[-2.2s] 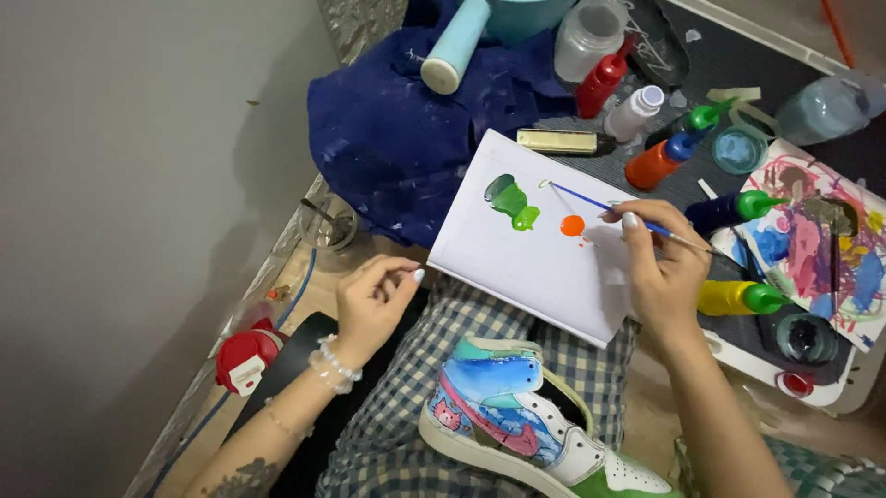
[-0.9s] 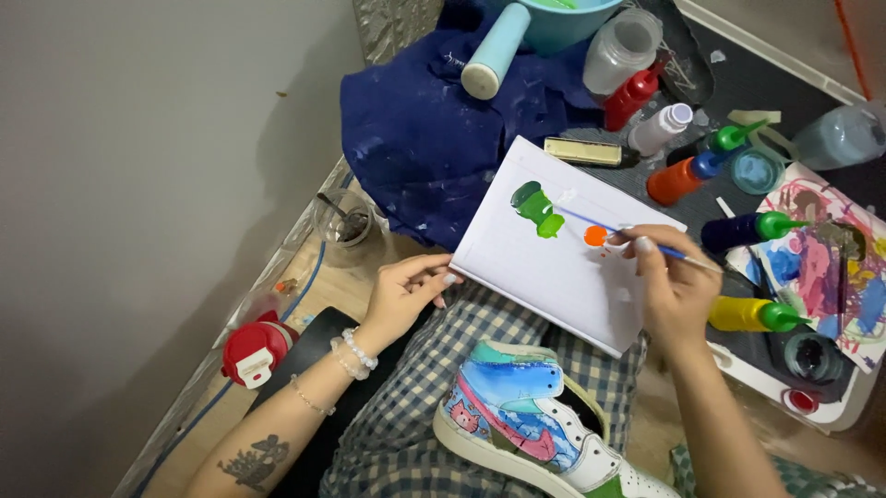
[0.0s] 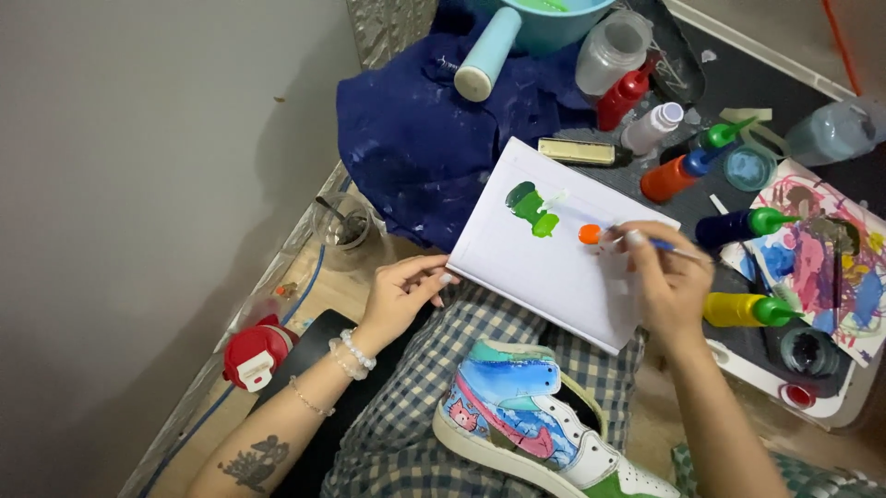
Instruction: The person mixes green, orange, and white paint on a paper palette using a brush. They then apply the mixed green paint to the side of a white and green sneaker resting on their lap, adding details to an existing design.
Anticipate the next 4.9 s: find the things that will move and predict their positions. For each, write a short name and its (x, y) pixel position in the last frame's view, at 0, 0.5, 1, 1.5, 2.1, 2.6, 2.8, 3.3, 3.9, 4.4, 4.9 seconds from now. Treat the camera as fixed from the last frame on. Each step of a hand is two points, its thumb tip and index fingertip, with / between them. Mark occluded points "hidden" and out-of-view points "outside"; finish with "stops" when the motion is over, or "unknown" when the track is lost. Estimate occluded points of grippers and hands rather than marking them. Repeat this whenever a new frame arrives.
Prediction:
blue paintbrush: (634, 237) (627, 238) (640, 257) (634, 245) (622, 239) (624, 232) (635, 237) (626, 240) (634, 238) (632, 237) (643, 231)
right hand: (630, 232)/(617, 233) (629, 234)/(615, 237) (642, 251)/(625, 254) (635, 236)/(622, 241) (616, 231)/(602, 232) (619, 223)/(603, 225) (630, 227)/(617, 230) (628, 236)/(614, 240) (631, 232)/(618, 235) (637, 232)/(622, 238) (650, 225)/(631, 230)

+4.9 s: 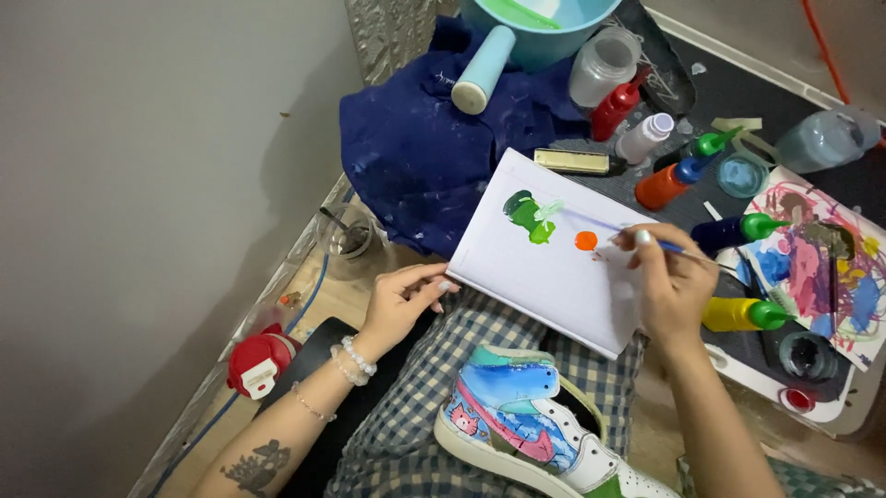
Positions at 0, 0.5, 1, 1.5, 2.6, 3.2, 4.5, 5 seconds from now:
blue paintbrush: (637, 237) (638, 235) (604, 239) (610, 235) (625, 239) (635, 235) (654, 239) (638, 230)
right hand: (643, 231)/(625, 236) (640, 229)/(622, 231) (593, 233)/(579, 231) (608, 229)/(594, 229) (621, 230)/(606, 234) (630, 229)/(622, 232) (651, 229)/(636, 227) (638, 225)/(623, 221)

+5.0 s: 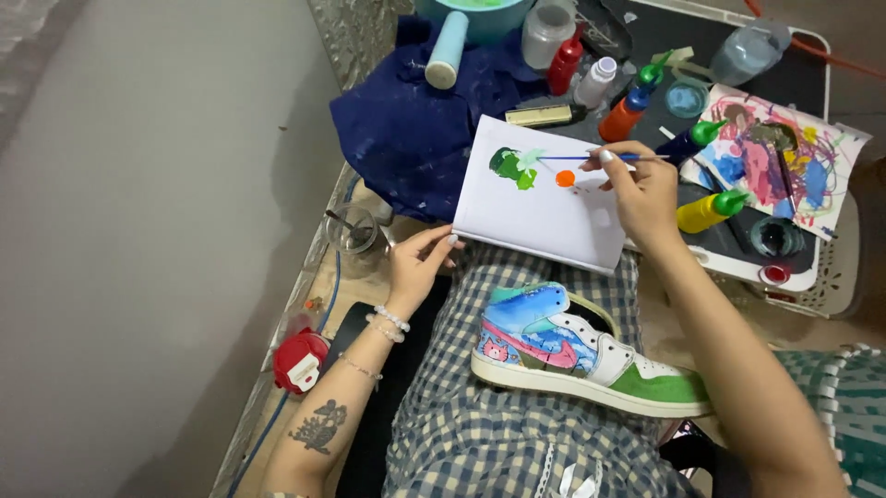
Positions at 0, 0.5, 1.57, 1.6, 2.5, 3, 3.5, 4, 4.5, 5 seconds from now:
blue paintbrush: (606, 158) (612, 153) outside outside outside outside (734, 64) (588, 113) (601, 124) (592, 129)
right hand: (606, 154)/(593, 154) (617, 151)/(605, 149) outside (885, 109)/outside (808, 9)/(814, 15) (873, 18)/(863, 24) (677, 73)/(680, 71) (563, 124)/(557, 129) (583, 129)/(577, 135) (572, 135)/(564, 141)

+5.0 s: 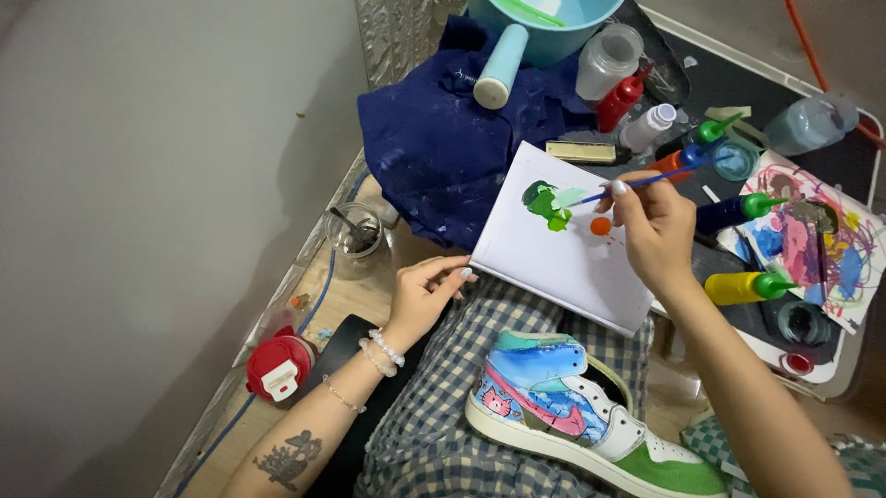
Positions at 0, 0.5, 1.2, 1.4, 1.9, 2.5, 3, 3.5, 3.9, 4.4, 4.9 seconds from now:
blue paintbrush: (642, 181) (637, 175) (645, 176) (645, 179) (645, 183) (606, 242) (611, 236) (617, 225) (617, 217) (612, 192) (594, 222)
right hand: (619, 183)/(608, 187) (611, 178)/(599, 180) (619, 176)/(610, 177) (623, 181)/(614, 182) (620, 182)/(612, 184) (569, 227)/(569, 233) (571, 224)/(569, 233) (592, 217)/(585, 224) (585, 215)/(581, 219) (584, 185)/(577, 193) (558, 216)/(556, 222)

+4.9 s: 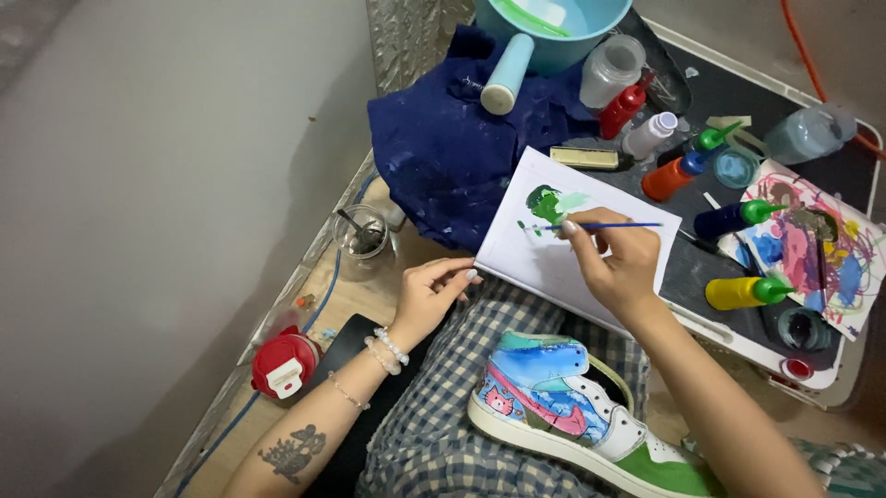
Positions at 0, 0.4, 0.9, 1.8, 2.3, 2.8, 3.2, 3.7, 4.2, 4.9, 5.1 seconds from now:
blue paintbrush: (599, 225) (587, 230) (638, 209) (621, 248) (637, 244) (623, 246) (727, 301) (776, 456) outside outside outside
left hand: (472, 273)/(475, 262) (473, 274)/(476, 262) (473, 275)/(475, 263) (472, 275)/(476, 263) (472, 275)/(475, 263) (473, 275)/(478, 274) (471, 278)/(478, 275) (488, 318)/(495, 320) (513, 345)/(519, 335) stops
right hand: (564, 220)/(562, 225) (556, 224)/(554, 229) (612, 199)/(602, 211) (593, 239)/(591, 250) (608, 235)/(600, 246) (597, 240)/(595, 244) (725, 293)/(724, 315) (788, 460)/(774, 451) outside outside outside

